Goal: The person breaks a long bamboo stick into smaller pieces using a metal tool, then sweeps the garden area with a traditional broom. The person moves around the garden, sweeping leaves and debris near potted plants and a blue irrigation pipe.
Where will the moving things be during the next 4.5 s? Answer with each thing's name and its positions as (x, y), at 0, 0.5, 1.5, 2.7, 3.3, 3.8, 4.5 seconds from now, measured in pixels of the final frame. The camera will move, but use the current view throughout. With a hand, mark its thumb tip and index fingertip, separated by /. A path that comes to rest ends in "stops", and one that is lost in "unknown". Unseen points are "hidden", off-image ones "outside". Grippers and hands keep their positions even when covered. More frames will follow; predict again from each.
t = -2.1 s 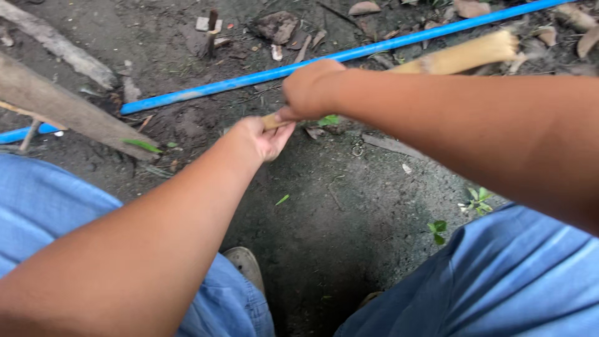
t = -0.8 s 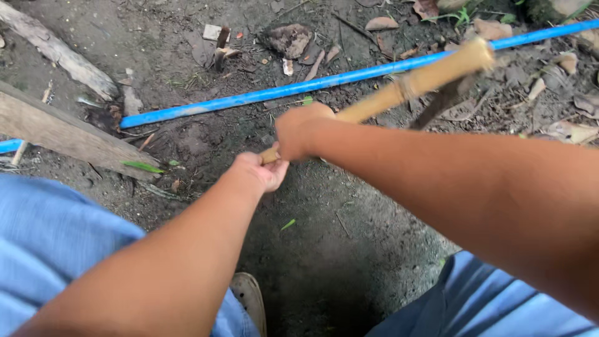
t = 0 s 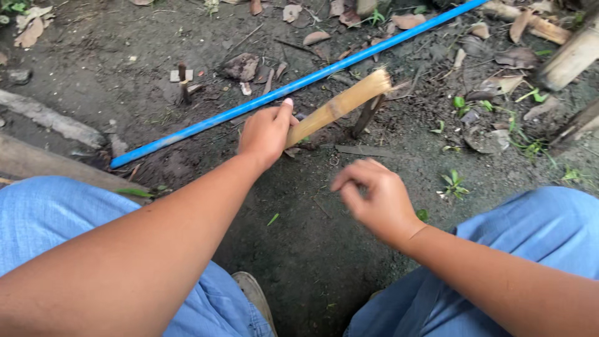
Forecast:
bent bamboo stick: (335, 109) (339, 100) (308, 127) (311, 94) (321, 80) (318, 78) (301, 133)
left hand: (280, 109)/(274, 120) (249, 144)/(270, 150) (239, 149)/(254, 152) (194, 134)/(206, 153) (294, 42)/(307, 79) (289, 52)/(298, 83) (179, 8)/(182, 71)
right hand: (346, 181)/(340, 180) (368, 106)/(364, 106) (352, 116)/(354, 110) (379, 111)/(363, 120) (365, 16)/(347, 44) (351, 30)/(349, 52) (473, 112)/(464, 111)

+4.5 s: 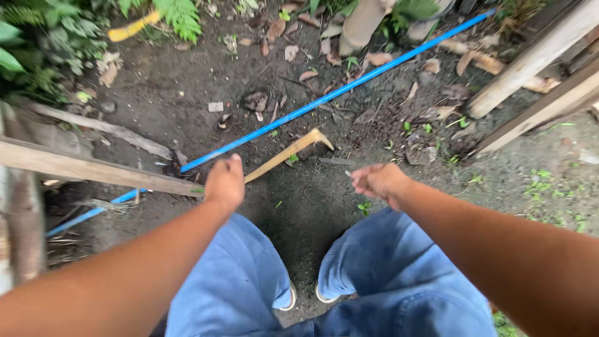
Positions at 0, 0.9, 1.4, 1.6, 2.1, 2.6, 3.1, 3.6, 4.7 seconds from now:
short dark stick broom: hidden outside outside outside outside outside outside outside (430, 32)
left hand: (237, 155)/(235, 165) outside outside outside outside outside outside outside (381, 141)/(371, 148)
right hand: (358, 179)/(355, 178) outside outside outside outside outside outside outside outside

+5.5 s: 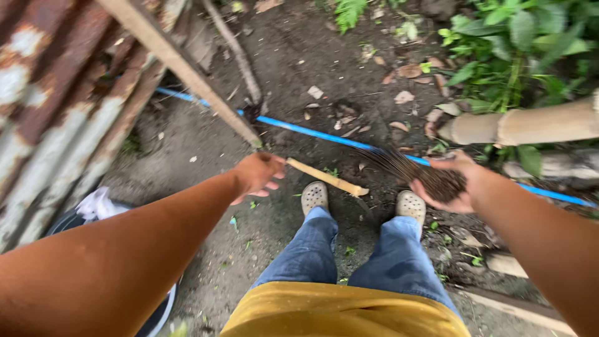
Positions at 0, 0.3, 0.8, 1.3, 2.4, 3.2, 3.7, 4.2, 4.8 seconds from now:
short dark stick broom: (421, 175) (433, 183) (411, 178) (416, 167) (463, 45) (523, 47) (538, 61) (483, 76) (468, 125)
left hand: (282, 166)/(285, 164) (274, 150)/(279, 151) (288, 168)/(292, 170) (284, 147)/(288, 150) (391, 40)/(388, 51) (401, 75)/(397, 82) (405, 76)/(400, 85) (389, 90)/(385, 99) (317, 131)/(321, 133)
right hand: (425, 162)/(414, 172) (446, 173)/(426, 184) (413, 164)/(404, 173) (417, 151)/(406, 164) (512, 32)/(501, 22) (565, 42)/(552, 31) (578, 66)/(579, 56) (544, 69)/(524, 61) (487, 128)/(478, 117)

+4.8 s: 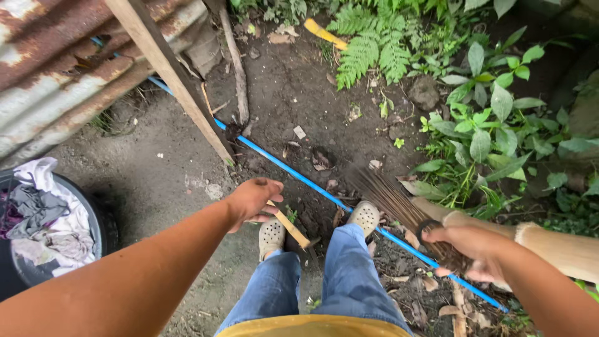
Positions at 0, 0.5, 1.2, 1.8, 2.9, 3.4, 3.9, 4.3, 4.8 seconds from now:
short dark stick broom: (414, 220) (358, 190) (315, 128) (323, 154) (426, 243) (423, 274) (402, 256) (437, 292) (404, 309)
left hand: (279, 188)/(283, 188) (248, 195)/(251, 198) (272, 199)/(274, 200) (272, 180)/(274, 183) (322, 175)/(323, 175) (332, 200)/(331, 198) (359, 206)/(355, 203) (376, 227)/(369, 222) (351, 226)/(345, 222)
right hand: (423, 235)/(420, 221) (368, 191)/(365, 201) (322, 128)/(320, 142) (332, 146)/(325, 158) (424, 252)/(424, 265) (427, 277)/(427, 292) (411, 257)/(406, 267) (441, 294)/(431, 301) (412, 312)/(398, 309)

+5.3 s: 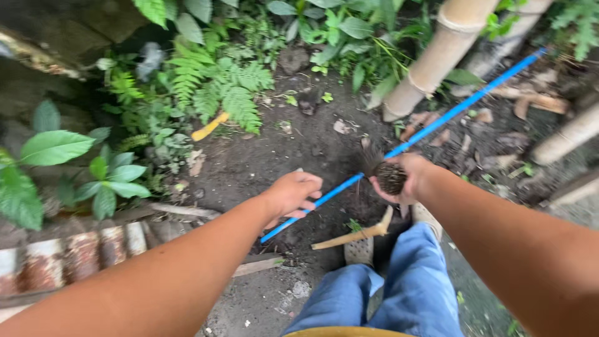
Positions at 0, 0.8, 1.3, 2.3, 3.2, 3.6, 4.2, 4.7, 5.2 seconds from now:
short dark stick broom: (384, 171) (468, 162) (455, 149) (536, 207) (564, 192) (502, 221) (523, 241) (572, 261) outside
left hand: (318, 184)/(321, 186) (325, 211)/(326, 213) (372, 204)/(371, 203) (396, 212)/(393, 213) (449, 202)/(444, 204) (447, 220)/(443, 219) (420, 219)/(421, 214) (435, 225)/(435, 222) (555, 224)/(540, 224)
right hand: (386, 161)/(378, 170) (480, 163)/(464, 169) (478, 145)/(466, 154) (560, 216)/(525, 217) (580, 201)/(554, 212) (531, 214)/(516, 227) (544, 243)/(527, 250) outside/(593, 260) outside

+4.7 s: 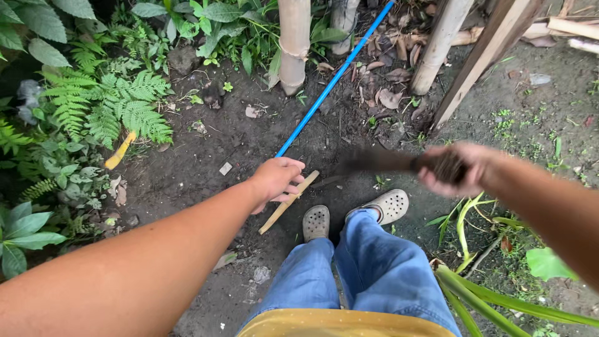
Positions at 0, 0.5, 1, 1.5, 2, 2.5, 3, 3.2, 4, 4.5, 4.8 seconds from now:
short dark stick broom: (407, 163) (432, 135) (507, 97) outside outside outside outside outside outside outside outside
left hand: (296, 169)/(302, 168) (376, 136)/(373, 141) (384, 140)/(380, 145) outside/(533, 7) outside outside outside outside unknown
right hand: (428, 151)/(420, 156) (454, 125)/(443, 141) (529, 94)/(515, 115) outside outside outside outside outside outside outside outside

